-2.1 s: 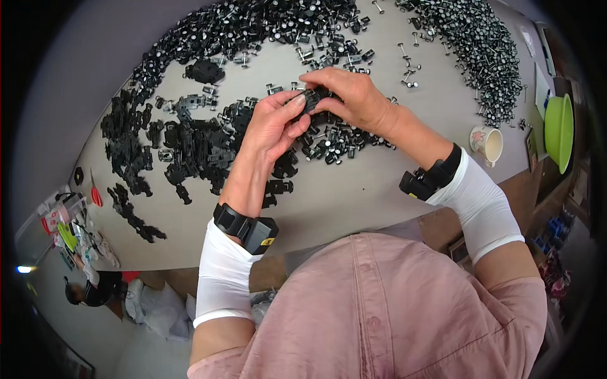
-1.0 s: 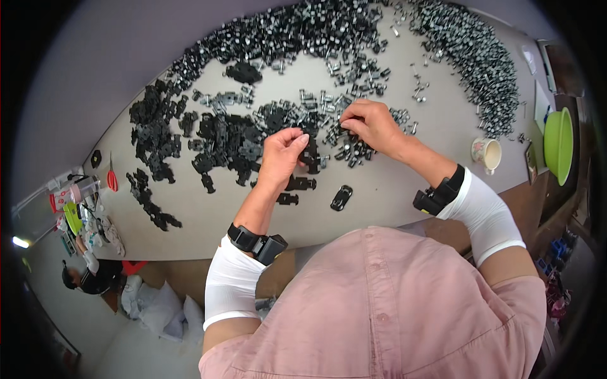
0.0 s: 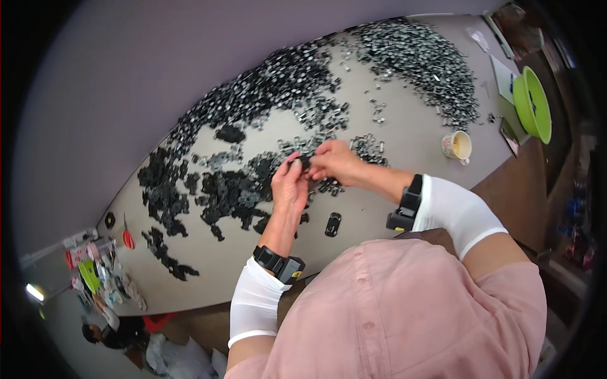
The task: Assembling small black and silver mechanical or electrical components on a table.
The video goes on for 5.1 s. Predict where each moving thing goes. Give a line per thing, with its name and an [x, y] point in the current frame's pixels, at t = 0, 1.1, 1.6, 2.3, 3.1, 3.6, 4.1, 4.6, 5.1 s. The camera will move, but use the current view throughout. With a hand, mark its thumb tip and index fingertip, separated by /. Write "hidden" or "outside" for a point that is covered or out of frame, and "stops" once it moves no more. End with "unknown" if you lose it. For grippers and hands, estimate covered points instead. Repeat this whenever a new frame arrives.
black toy car chassis: [302, 163] [309, 169] [310, 165] [319, 164] [308, 168] [311, 166] [314, 161] [311, 163] [304, 160]
small black gearbox with wheels: hidden hidden hidden hidden [356, 129] [331, 140] [325, 155] [318, 148] [305, 157]
metal axle with wheels: hidden [372, 124] [343, 140] [322, 162] hidden hidden hidden hidden hidden
left hand: [297, 161]/[297, 153] [313, 171]/[311, 159] [312, 166]/[314, 164] [310, 162]/[312, 162] [295, 162]/[308, 162] [313, 168]/[315, 155] [316, 162]/[317, 153] [314, 168]/[312, 155] [319, 165]/[315, 148]
right hand: [311, 157]/[315, 156] [373, 126]/[374, 119] [345, 146]/[340, 132] [326, 167]/[319, 153] [360, 132]/[358, 125] [330, 140]/[328, 135] [323, 145]/[325, 148] [324, 150]/[321, 144] [315, 161]/[316, 156]

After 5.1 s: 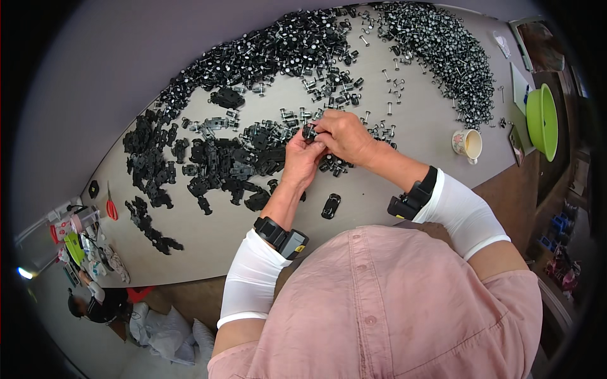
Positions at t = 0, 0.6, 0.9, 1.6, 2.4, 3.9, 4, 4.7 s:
black toy car chassis: [309, 134] [309, 141] [308, 147] [333, 203] stops
black toy car chassis: hidden hidden hidden hidden hidden [277, 156] [277, 157] [291, 156]
small black gearbox with wheels: hidden hidden hidden [325, 118] [320, 146] [325, 140] [325, 141] [303, 155]
left hand: [324, 141]/[322, 122] [319, 140]/[323, 135] [304, 140]/[310, 139] [311, 181]/[310, 171] [316, 149]/[317, 147] [277, 163]/[268, 150] [278, 163]/[270, 149] [296, 156]/[290, 138]
right hand: [321, 136]/[323, 131] [322, 141]/[317, 135] [346, 123]/[342, 109] [329, 120]/[325, 112] [325, 146]/[319, 143] [329, 142]/[324, 137] [330, 142]/[325, 137] [310, 152]/[304, 149]

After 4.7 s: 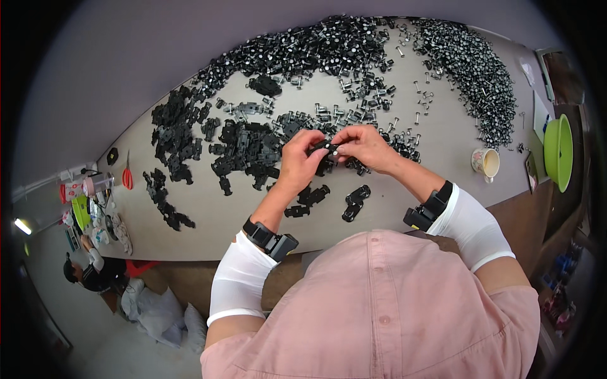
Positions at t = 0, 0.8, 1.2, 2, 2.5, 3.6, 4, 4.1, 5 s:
black toy car chassis: [321, 148] [331, 136] [333, 133] [329, 136] [339, 140] [360, 192] stops
black toy car chassis: hidden hidden hidden hidden hidden [295, 147] [344, 152] [343, 147] [342, 146]
small black gearbox with wheels: [332, 150] [332, 137] hidden hidden hidden hidden hidden hidden hidden
metal axle with wheels: hidden hidden hidden [404, 92] [345, 135] hidden hidden hidden hidden
left hand: [325, 150]/[322, 132] [340, 147]/[337, 122] [342, 142]/[345, 133] [323, 136]/[324, 134] [332, 138]/[338, 136] [294, 152]/[293, 146] [335, 153]/[336, 143] [335, 155]/[336, 144] [341, 145]/[340, 143]
right hand: [339, 148]/[333, 144] [346, 144]/[347, 141] [345, 148]/[341, 137] [401, 102]/[399, 88] [352, 143]/[345, 129] [366, 155]/[362, 144] [348, 148]/[346, 143] [351, 144]/[349, 140] [353, 148]/[352, 149]

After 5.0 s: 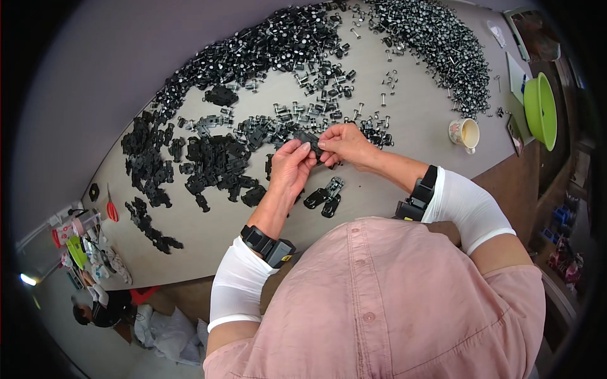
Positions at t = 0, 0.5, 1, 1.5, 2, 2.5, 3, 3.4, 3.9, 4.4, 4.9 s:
black toy car chassis: [308, 142] [316, 152] [311, 147] [316, 149] [313, 150] [313, 146] [318, 141] [316, 143] [299, 139] [294, 152] [307, 143]
small black gearbox with wheels: hidden hidden hidden hidden hidden hidden hidden hidden hidden [331, 90] [324, 111]
metal axle with wheels: hidden hidden hidden hidden hidden [357, 109] [324, 137] [322, 139] hidden hidden hidden
left hand: [306, 142]/[306, 140] [311, 152]/[312, 149] [307, 148]/[312, 138] [310, 147]/[314, 140] [310, 149]/[313, 143] [309, 146]/[312, 139] [313, 142]/[316, 140] [311, 142]/[315, 139] [298, 140]/[303, 137] [294, 155]/[298, 150] [307, 146]/[311, 140]
right hand: [320, 143]/[320, 143] [359, 111]/[358, 106] [362, 120]/[361, 111] [359, 113]/[360, 111] [366, 102]/[363, 96] [362, 109]/[354, 102] [335, 143]/[325, 132] [331, 145]/[321, 134] [316, 151]/[314, 138] [340, 97]/[333, 89] [326, 117]/[327, 109]

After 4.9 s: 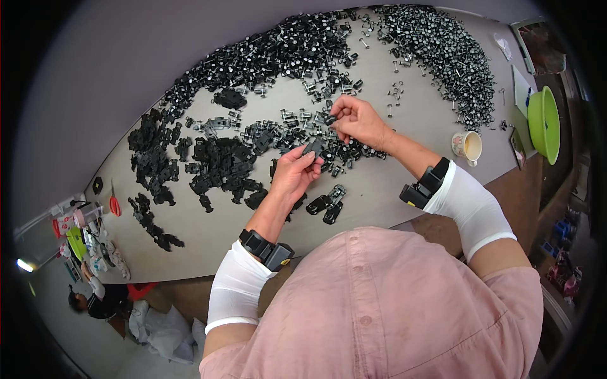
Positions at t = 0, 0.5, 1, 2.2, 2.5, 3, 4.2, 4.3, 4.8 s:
black toy car chassis: [312, 150] [315, 148] [316, 158] [305, 145] [305, 144] [314, 186] [328, 201] stops
black toy car chassis: hidden hidden hidden hidden hidden hidden [273, 162] [288, 163] [304, 170]
small black gearbox with wheels: [330, 119] [320, 140] [317, 149] [306, 144] [306, 144] hidden hidden hidden hidden
small black gearbox with wheels: hidden hidden hidden hidden hidden hidden [316, 142] [311, 146] [302, 156]
left hand: [311, 153]/[316, 147] [312, 153]/[318, 147] [308, 153]/[317, 149] [311, 155]/[306, 130] [313, 153]/[309, 131] [315, 180]/[315, 174] [278, 164]/[274, 155] [288, 166]/[287, 157] [304, 166]/[309, 157]
right hand: [332, 126]/[333, 117] [330, 144]/[324, 136] [325, 146]/[319, 139] [316, 148]/[323, 144] [315, 152]/[323, 147] [339, 128]/[339, 125] [317, 141]/[317, 142] [315, 146]/[315, 144] [306, 155]/[303, 153]

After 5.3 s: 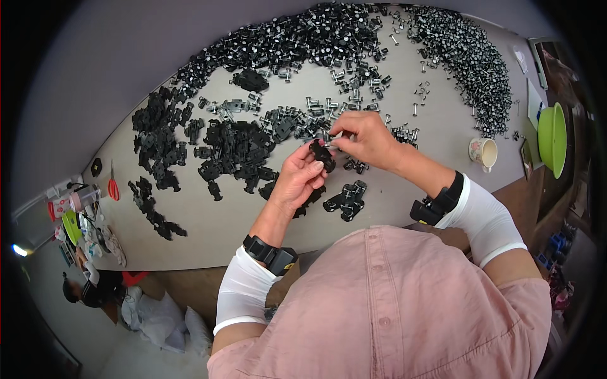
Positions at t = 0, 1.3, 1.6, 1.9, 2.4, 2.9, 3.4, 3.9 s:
black toy car chassis: [322, 156] [319, 163] [317, 158] [317, 156] [322, 149] [335, 149] stops
metal axle with wheels: [415, 109] hidden hidden hidden [416, 110] [350, 141] [343, 148] [345, 144]
left hand: [323, 162]/[324, 141] [317, 154]/[323, 155] [307, 151]/[310, 149] [304, 150]/[305, 150] [314, 149]/[318, 141] [326, 151]/[328, 145] stops
right hand: [336, 145]/[335, 137] [374, 108]/[373, 98] [381, 112]/[371, 102] [388, 110]/[381, 102] [420, 115]/[416, 104] [353, 148]/[344, 131] [352, 155]/[342, 140] [352, 154]/[344, 138]

